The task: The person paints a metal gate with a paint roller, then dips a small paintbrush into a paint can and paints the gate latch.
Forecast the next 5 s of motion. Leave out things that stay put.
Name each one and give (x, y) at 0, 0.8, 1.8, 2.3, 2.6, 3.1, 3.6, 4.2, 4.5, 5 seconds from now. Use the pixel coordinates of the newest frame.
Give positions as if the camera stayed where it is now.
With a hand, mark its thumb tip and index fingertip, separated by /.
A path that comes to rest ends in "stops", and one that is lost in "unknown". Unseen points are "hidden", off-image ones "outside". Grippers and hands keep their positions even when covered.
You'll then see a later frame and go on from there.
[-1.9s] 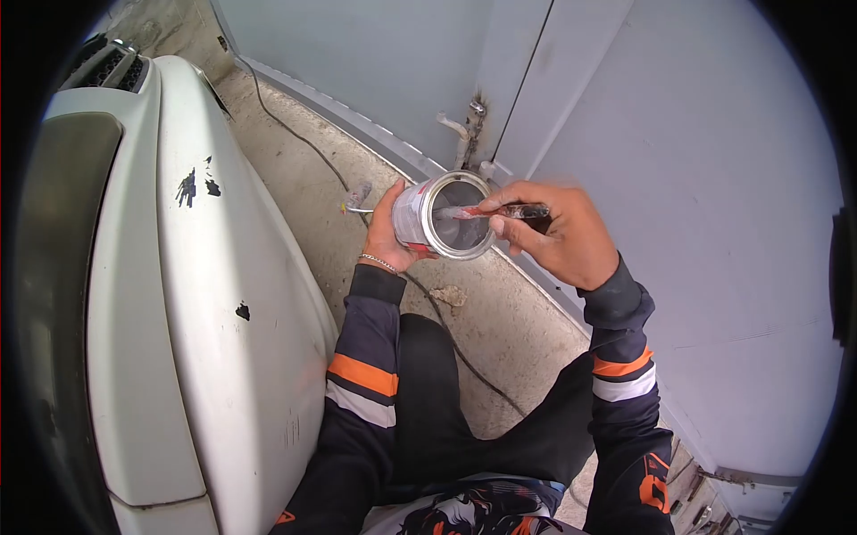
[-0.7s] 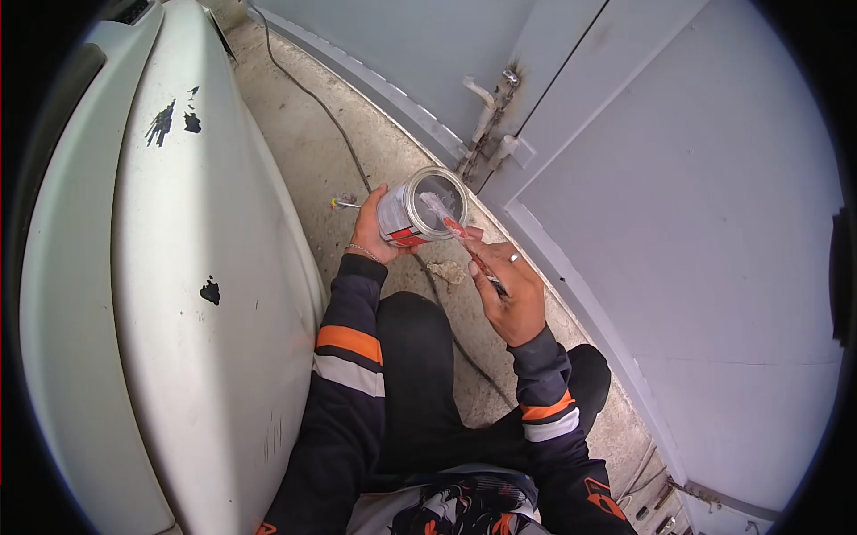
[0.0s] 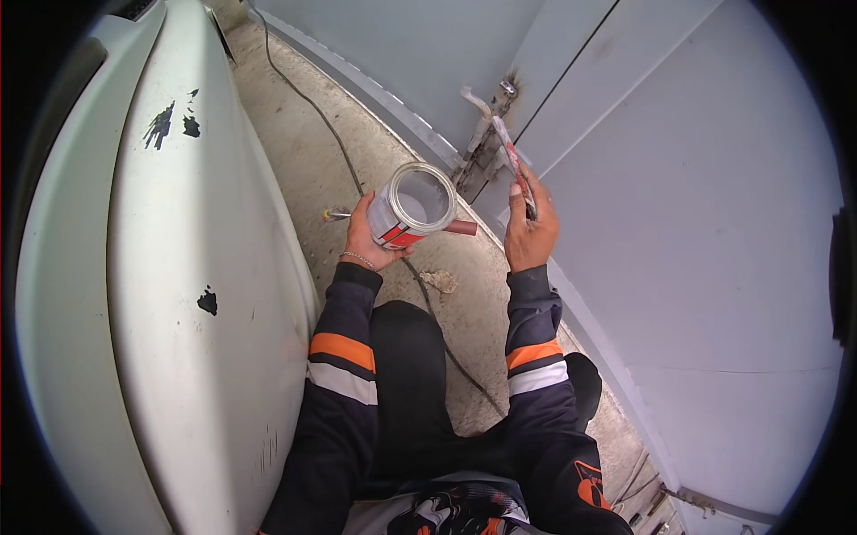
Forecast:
small red-handled paintbrush: (514, 163) (533, 122) (507, 150) (517, 98) (509, 93) (537, 61) (520, 73) (534, 92) (540, 101) (534, 128)
right hand: (515, 186)/(521, 166) (539, 138)/(538, 123) (515, 157)/(516, 148) (517, 102)/(521, 100) (515, 92)/(517, 88) (542, 60)/(541, 60) (528, 71)/(527, 66) (543, 93)/(541, 86) (550, 109)/(548, 98) (542, 144)/(541, 132)

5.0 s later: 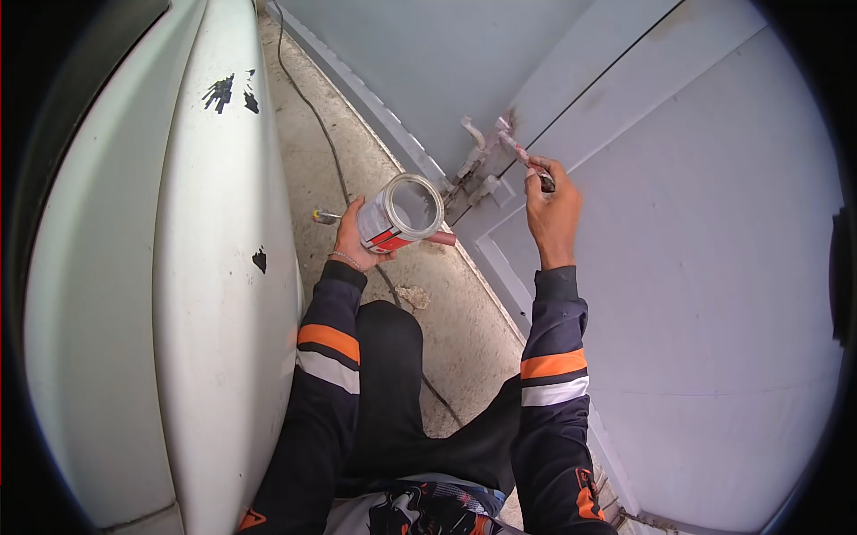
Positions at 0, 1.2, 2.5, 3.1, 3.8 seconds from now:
open can of gray paint: (400, 213) (398, 213) (393, 211) (399, 227) (403, 241)
small red-handled paintbrush: (525, 158) (481, 193) (472, 199) (513, 222) (428, 257)
right hand: (530, 173)/(530, 162) (487, 195)/(490, 185) (470, 210)/(473, 198) (528, 238)/(532, 233) (443, 272)/(430, 253)

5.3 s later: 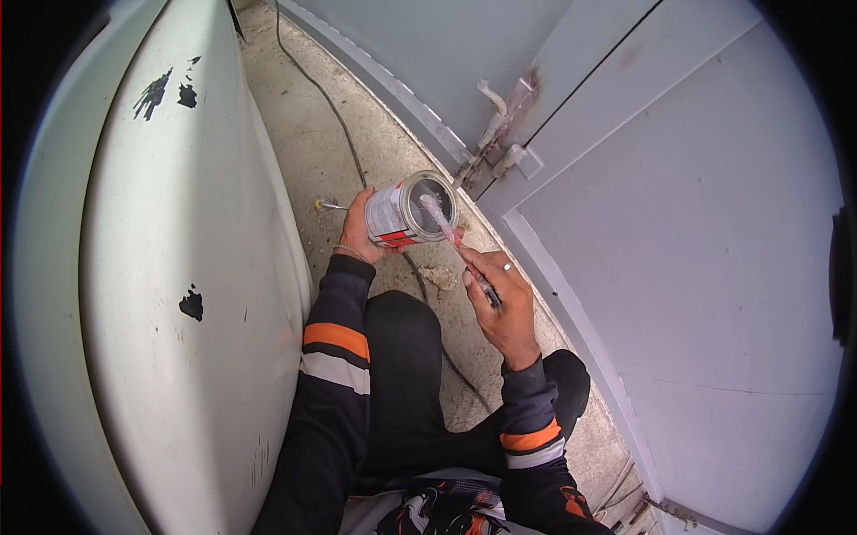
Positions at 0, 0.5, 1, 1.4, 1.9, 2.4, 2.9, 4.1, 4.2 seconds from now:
small red-handled paintbrush: (458, 245) (497, 206) (482, 189) (480, 187) (464, 199) (477, 190) (488, 186) (467, 200) (474, 195)
right hand: (468, 281)/(465, 251) (494, 231)/(498, 212) (482, 205)/(485, 186) (478, 205)/(481, 187) (465, 206)/(466, 193) (476, 204)/(476, 189) (487, 191)/(489, 179) (469, 207)/(470, 197) (471, 205)/(473, 194)

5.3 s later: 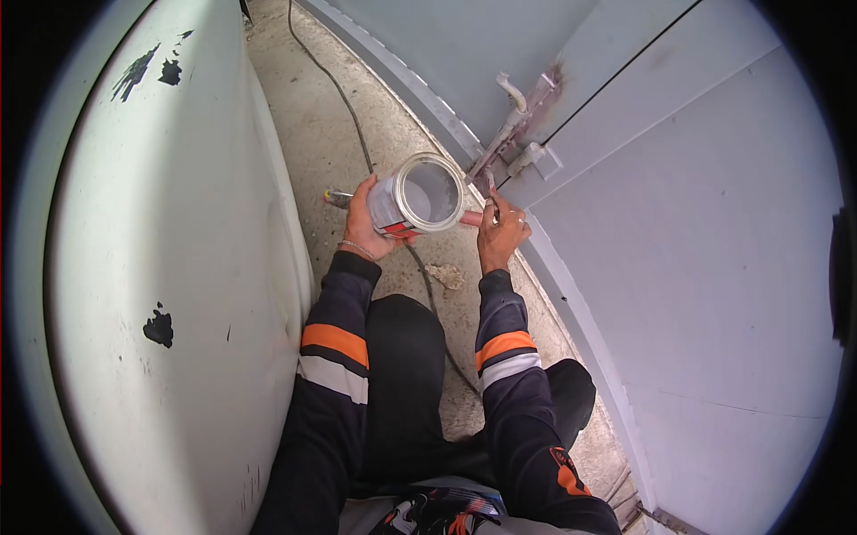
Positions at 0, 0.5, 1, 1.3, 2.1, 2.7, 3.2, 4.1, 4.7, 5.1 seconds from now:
open can of gray paint: (416, 195) (416, 194) (416, 195) (416, 195) (418, 195) (420, 196) (421, 195) (420, 197) (431, 215) (434, 224)
small red-handled paintbrush: (493, 191) (506, 179) (501, 181) (509, 175) (543, 142) (572, 112) (561, 96) (572, 98) (485, 227) (459, 238)
left hand: (372, 174)/(404, 181) (370, 174)/(405, 181) (372, 174)/(405, 179) (371, 175)/(403, 180) (372, 173)/(406, 180) (374, 171)/(408, 180) (373, 172)/(407, 180) (372, 172)/(407, 181) (392, 166)/(427, 172) (398, 169)/(432, 176)
right hand: (487, 207)/(493, 192) (502, 198)/(506, 183) (505, 187)/(507, 174) (508, 189)/(511, 174) (545, 153)/(546, 142) (585, 128)/(579, 115) (577, 110)/(573, 99) (582, 116)/(580, 104) (501, 244)/(507, 223) (475, 249)/(471, 231)

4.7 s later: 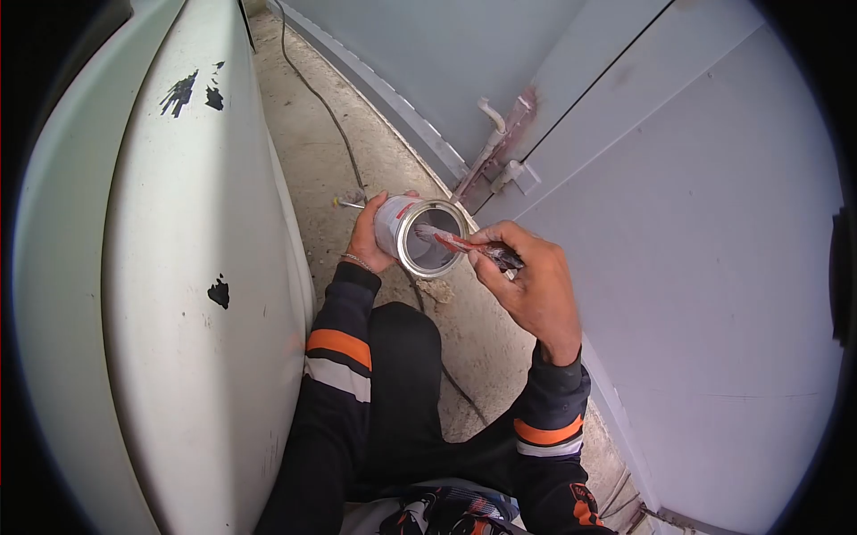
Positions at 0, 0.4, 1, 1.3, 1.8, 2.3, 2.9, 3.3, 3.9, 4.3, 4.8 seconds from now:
open can of gray paint: (420, 234) (423, 242) (424, 241) (422, 239) (420, 232) (414, 225) (407, 225) stops
small red-handled paintbrush: (465, 245) (444, 255) (459, 273) (467, 275) (466, 260) (455, 253) (451, 255) (448, 263) (444, 262) (449, 261) (489, 231)
left hand: (384, 191)/(415, 195) (389, 194)/(420, 199) (388, 196)/(418, 202) (387, 200)/(415, 204) (380, 198)/(411, 207) (375, 200)/(406, 209) (366, 204)/(396, 211) stops
right hand: (479, 258)/(484, 240) (458, 263)/(454, 248) (463, 284)/(459, 265) (474, 289)/(472, 269) (476, 279)/(476, 261) (465, 274)/(467, 256) (462, 281)/(464, 263) (457, 290)/(458, 273) (454, 288)/(455, 270) (459, 285)/(461, 268) (489, 255)/(495, 240)

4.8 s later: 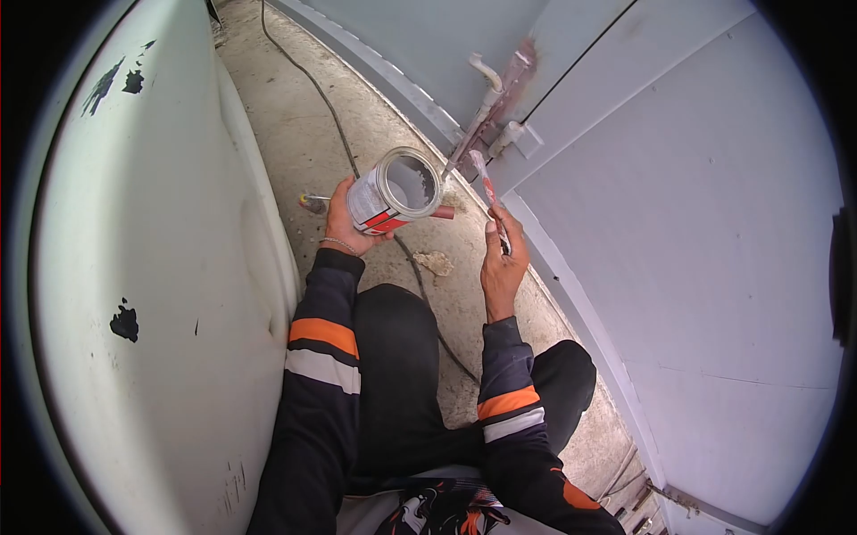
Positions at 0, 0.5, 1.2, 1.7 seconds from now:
small red-handled paintbrush: (490, 195) (467, 180) (462, 176) (469, 175)
right hand: (491, 222)/(496, 206) (468, 192)/(472, 179) (466, 194)/(462, 179) (476, 196)/(474, 178)

